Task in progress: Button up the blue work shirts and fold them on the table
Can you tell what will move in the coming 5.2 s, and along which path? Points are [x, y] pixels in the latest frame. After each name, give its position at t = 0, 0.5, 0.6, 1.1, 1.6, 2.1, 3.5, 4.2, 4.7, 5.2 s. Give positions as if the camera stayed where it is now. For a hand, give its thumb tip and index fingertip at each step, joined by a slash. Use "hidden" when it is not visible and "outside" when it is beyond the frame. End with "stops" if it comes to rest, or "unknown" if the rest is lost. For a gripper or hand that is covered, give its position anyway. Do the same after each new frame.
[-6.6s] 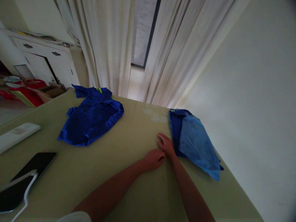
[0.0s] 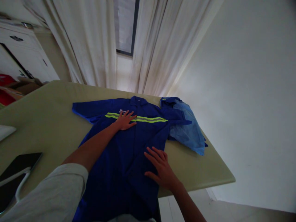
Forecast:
dark blue work shirt with yellow reflective stripes: [129, 147] [125, 152] [126, 154] [130, 155] [130, 153] [129, 152] [132, 150] stops
left hand: [135, 123]/[136, 115] [116, 122]/[115, 115] [100, 115]/[98, 111] [90, 105]/[88, 104] [94, 108]/[91, 103] [100, 103]/[97, 102] [136, 122]/[141, 117] [138, 121]/[141, 118] [140, 121]/[141, 123] [134, 124]/[135, 125]
right hand: [145, 174]/[144, 153] [142, 168]/[145, 165] [162, 170]/[164, 175] [170, 171]/[172, 173] [147, 171]/[145, 157] [147, 170]/[146, 157] [147, 171]/[145, 155] [136, 132]/[139, 122] [141, 132]/[139, 130] [136, 130]/[135, 130]

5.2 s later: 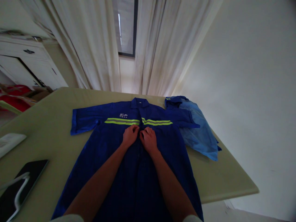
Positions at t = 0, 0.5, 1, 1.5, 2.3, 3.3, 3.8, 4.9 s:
dark blue work shirt with yellow reflective stripes: [136, 155] [136, 155] [132, 150] [132, 151] [131, 151] [130, 143] [129, 144] [128, 144]
left hand: [138, 128]/[139, 128] [139, 129]/[142, 127] [141, 123]/[140, 125] [136, 139]/[136, 138] [137, 136]/[136, 140] [139, 136]/[141, 138] [139, 144]/[134, 150] [147, 167]/[147, 152]
right hand: [140, 133]/[139, 134] [142, 132]/[142, 131] [133, 146]/[133, 140] [133, 150]/[136, 147] [134, 143]/[137, 146] [136, 162]/[140, 162] [138, 160]/[136, 160] [150, 150]/[150, 149]

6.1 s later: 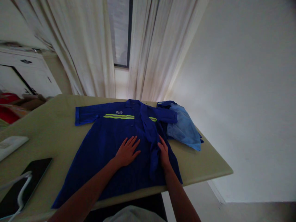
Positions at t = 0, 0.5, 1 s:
dark blue work shirt with yellow reflective stripes: [128, 146] [126, 156] [122, 161]
left hand: [140, 151]/[140, 140] [142, 160]/[141, 150] [154, 195]/[159, 174]
right hand: [158, 142]/[157, 135] [147, 152]/[147, 143] [158, 151]/[156, 145]

